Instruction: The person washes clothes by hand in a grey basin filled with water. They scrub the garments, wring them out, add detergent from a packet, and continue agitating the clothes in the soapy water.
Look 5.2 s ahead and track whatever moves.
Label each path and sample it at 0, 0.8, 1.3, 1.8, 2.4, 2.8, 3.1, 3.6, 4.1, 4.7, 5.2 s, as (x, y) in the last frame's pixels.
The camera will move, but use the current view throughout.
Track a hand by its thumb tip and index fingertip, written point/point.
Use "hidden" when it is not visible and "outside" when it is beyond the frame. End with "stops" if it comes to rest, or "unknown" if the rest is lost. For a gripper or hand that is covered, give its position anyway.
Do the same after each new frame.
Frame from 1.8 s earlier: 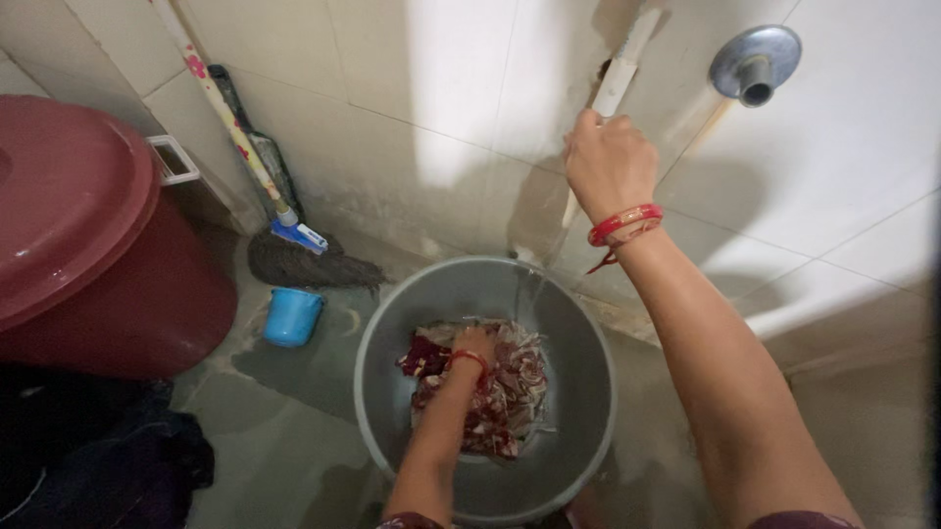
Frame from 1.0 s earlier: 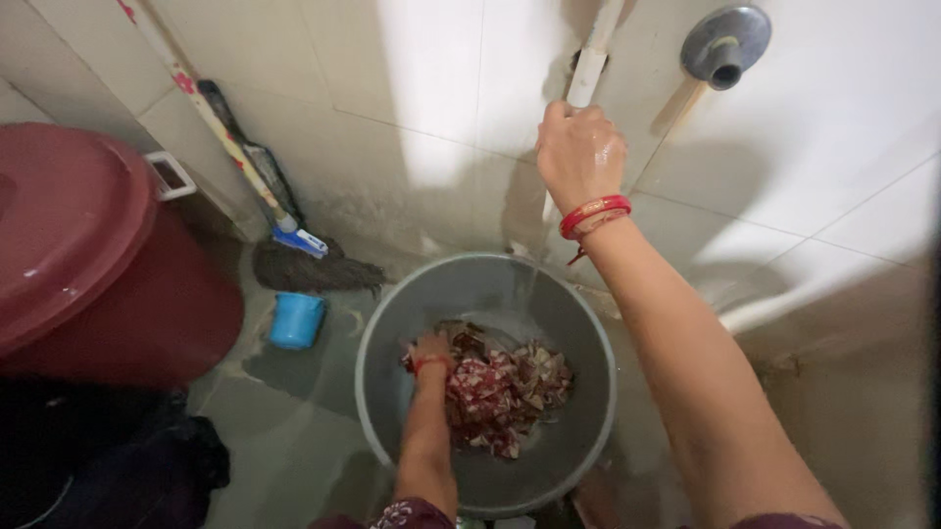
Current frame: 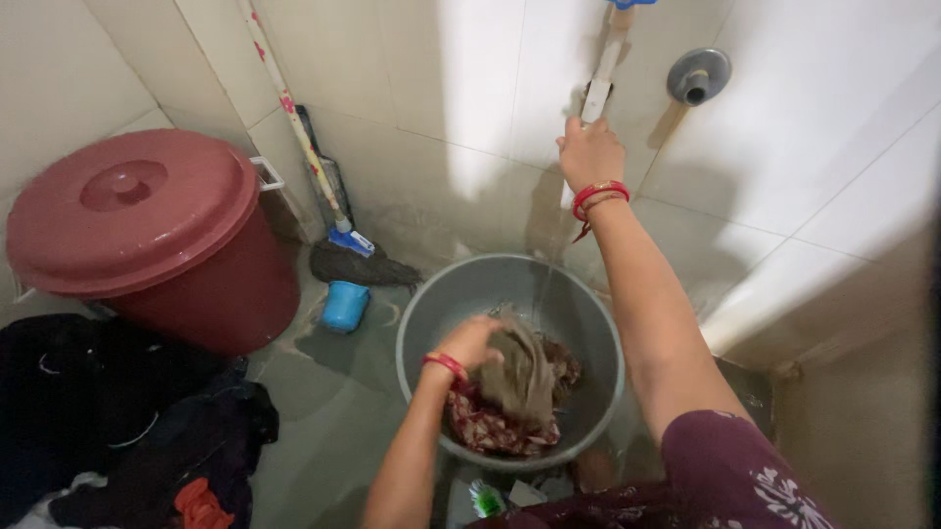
bundle of wet clothes: (510, 388) (493, 394) (502, 377) (491, 381) stops
purple and red detergent packet: hidden outside outside outside (532, 266) (554, 309) (559, 311) (576, 299) (555, 302) (603, 295) (662, 304)
left hand: (498, 361)/(510, 331) (486, 331)/(485, 305) (488, 328)/(488, 305) (547, 307)/(549, 283) (541, 299)/(536, 282) (530, 278)/(524, 274) (518, 273)/(523, 276) (515, 309)/(537, 313) (515, 313)/(534, 317) (523, 312)/(541, 314) (524, 270)/(534, 280)
right hand: (559, 141)/(577, 133) outside outside outside (582, 326)/(557, 301) (570, 325)/(578, 306) (581, 322)/(583, 308) (594, 312)/(612, 296) (570, 321)/(596, 303) (621, 312)/(639, 299) (679, 325)/(695, 317)

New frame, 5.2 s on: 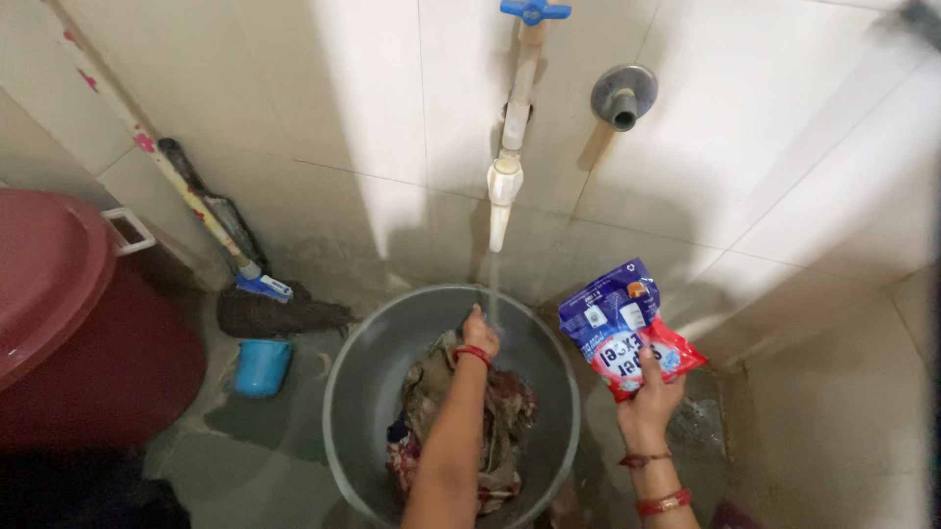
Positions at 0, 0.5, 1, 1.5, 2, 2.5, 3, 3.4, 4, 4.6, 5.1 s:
purple and red detergent packet: (625, 331) (606, 331) (582, 334) (565, 344) (573, 341) (567, 343) (596, 341) (622, 345) (617, 341) (567, 351) (560, 356)
left hand: (475, 293)/(486, 303) (484, 311)/(497, 314) (523, 329)/(529, 331) (528, 332)/(538, 333) (524, 335)/(537, 336) (531, 336)/(539, 334) (507, 329)/(516, 327) (474, 308)/(489, 309) (468, 316)/(476, 330) (525, 344)/(535, 339) (524, 347)/(532, 345)
right hand: (645, 350)/(660, 338) (625, 350)/(643, 337) (596, 354)/(614, 345) (580, 358)/(604, 344) (584, 357)/(613, 342) (584, 361)/(608, 346) (625, 354)/(638, 345) (654, 357)/(642, 346) (649, 353)/(645, 344) (579, 362)/(603, 350) (574, 365)/(599, 354)

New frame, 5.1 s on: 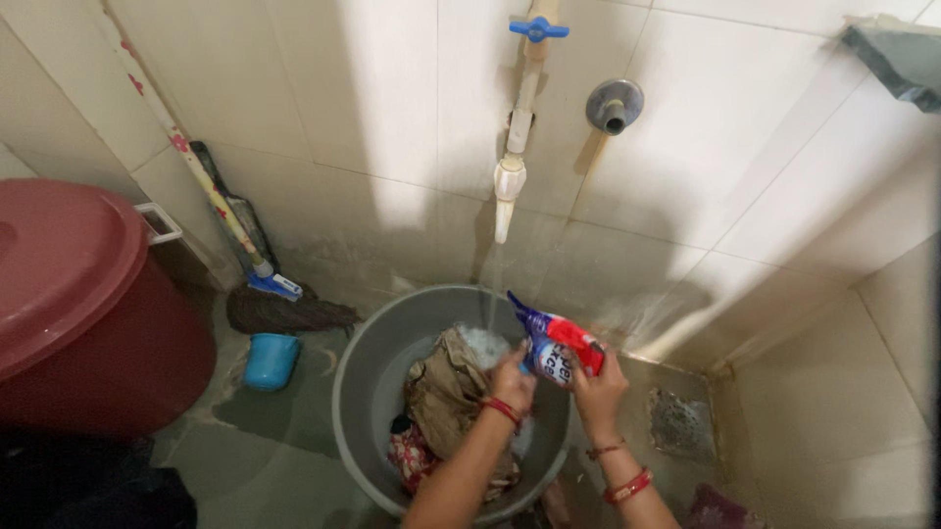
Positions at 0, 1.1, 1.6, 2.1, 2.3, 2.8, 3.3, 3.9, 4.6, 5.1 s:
bundle of wet clothes: (448, 411) (451, 408) (444, 405) (447, 412) (447, 412) (447, 412) (447, 412) (447, 412) (444, 401) (448, 387)
purple and red detergent packet: (557, 344) (598, 346) (609, 362) (568, 367) (537, 370) (517, 344) outside outside hidden hidden
left hand: (524, 342)/(531, 340) (501, 369)/(502, 377) (485, 415)/(472, 411) (524, 355)/(532, 348) (520, 354)/(531, 344) (509, 328)/(490, 331) (474, 303)/(471, 304) (472, 327)/(465, 326) (431, 390)/(410, 383) (455, 371)/(443, 349)
right hand: (570, 352)/(593, 342) (630, 350)/(626, 345) (632, 365)/(613, 363) (565, 373)/(545, 372) (535, 374)/(514, 382) (509, 370)/(527, 343) outside (900, 67)/outside (470, 367)/(475, 348) (480, 377)/(478, 372)

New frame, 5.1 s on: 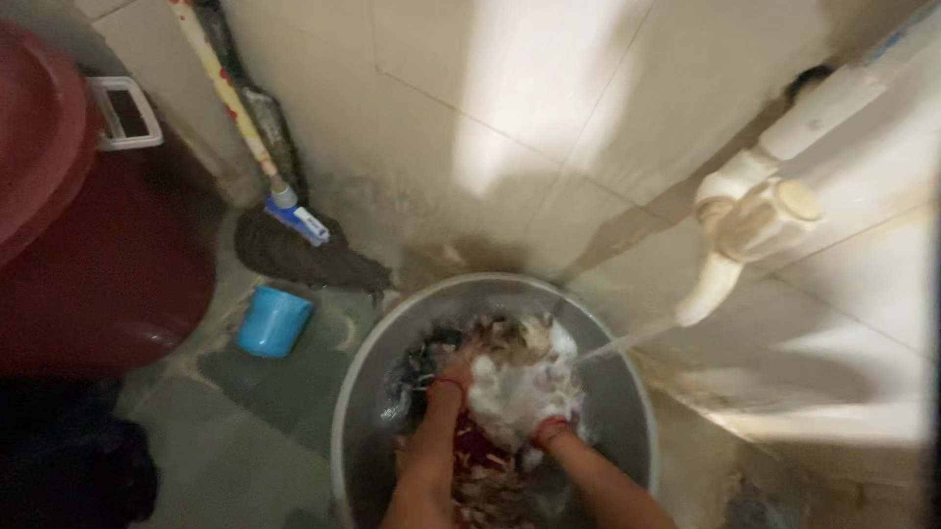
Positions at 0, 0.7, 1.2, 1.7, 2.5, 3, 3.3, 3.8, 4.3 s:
bundle of wet clothes: (482, 411) (473, 430) (482, 418) (470, 429) (464, 423) (457, 416) (469, 401) (483, 415) (491, 403)
white plastic tap knob: (770, 217) (742, 189) (732, 216) stops
left hand: (489, 383)/(477, 350) (478, 472)/(475, 450) (474, 447)/(468, 439) (467, 396)/(455, 361) (470, 380)/(478, 349) (461, 460)/(450, 419) (479, 424)/(470, 391) (472, 373)/(466, 344) (476, 418)/(468, 395)
right hand: (518, 400)/(515, 391) (697, 192)/(692, 163) (612, 350)/(614, 335) (487, 424)/(488, 397) (497, 447)/(492, 399) (484, 413)/(479, 379) (487, 377)/(480, 344) (484, 413)/(484, 395) (498, 377)/(500, 366)

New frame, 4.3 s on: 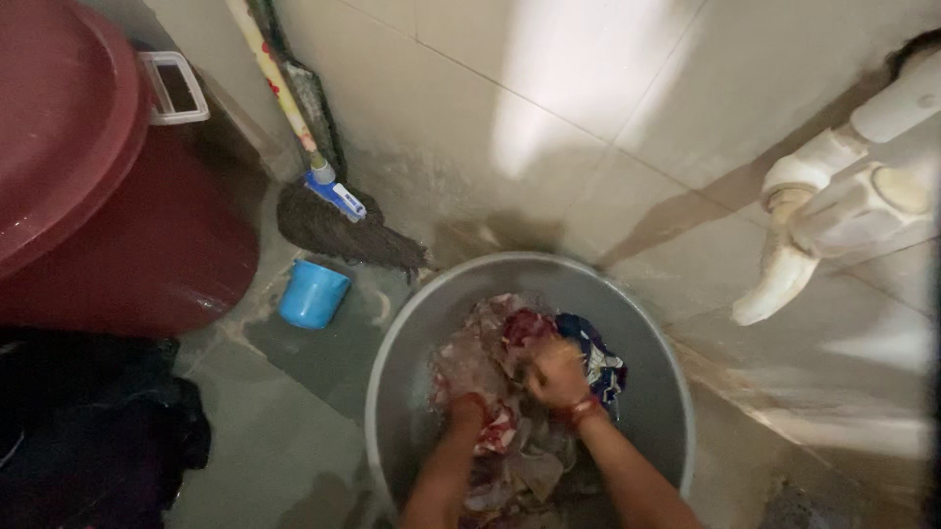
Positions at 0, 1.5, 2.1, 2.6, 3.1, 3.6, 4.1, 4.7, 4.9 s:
bundle of wet clothes: (522, 400) (504, 409) (506, 418) (510, 431) (512, 414) (514, 407) (523, 392) (512, 410) (503, 428)
left hand: (506, 413)/(498, 388) (527, 418)/(511, 375) (513, 355)/(508, 330) (519, 417)/(503, 375) (506, 414)/(499, 386) (497, 478)/(493, 460) (496, 405)/(494, 395) (539, 376)/(532, 341) (513, 411)/(503, 395)
right hand: (530, 373)/(532, 361) (552, 386)/(554, 377) (518, 426)/(525, 392) (522, 379)/(524, 363) (517, 428)/(517, 385) (523, 392)/(527, 353) (528, 442)/(532, 402) (512, 410)/(516, 396) (528, 437)/(517, 418)

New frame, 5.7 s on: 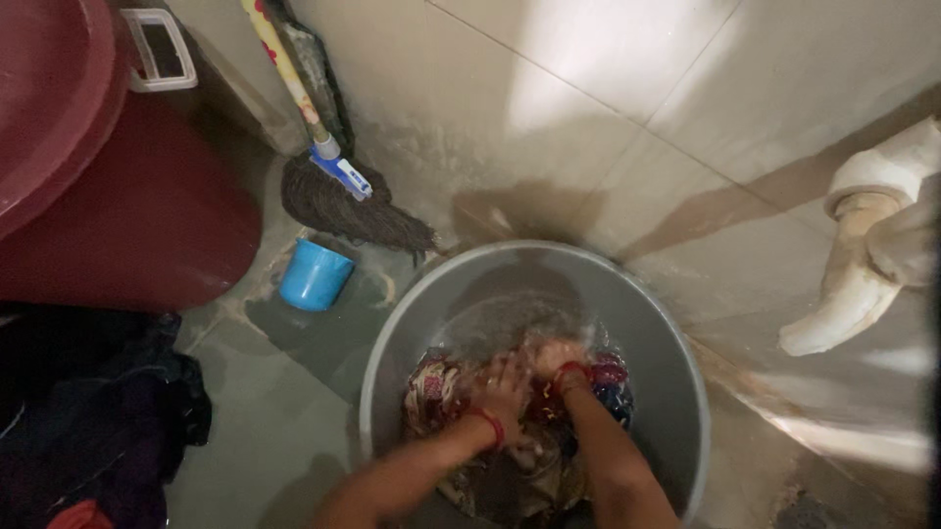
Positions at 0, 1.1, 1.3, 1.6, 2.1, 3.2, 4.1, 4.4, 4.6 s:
bundle of wet clothes: (518, 417) (518, 392) (516, 386) (517, 382) (517, 388) (515, 393) (536, 411) stops
left hand: (527, 406)/(522, 365) (499, 442)/(497, 402) (520, 431)/(513, 396) (522, 415)/(512, 387) (501, 390)/(488, 371) (547, 472)/(529, 436) (506, 321)/(486, 321) (539, 354)/(527, 330) (537, 331)/(522, 301)
right hand: (533, 353)/(546, 359) (528, 387)/(551, 346) (533, 378)/(553, 336) (551, 383)/(559, 369) (547, 384)/(538, 349) (538, 305)/(551, 293) (585, 404)/(623, 354) (534, 394)/(562, 365) (543, 390)/(551, 376)

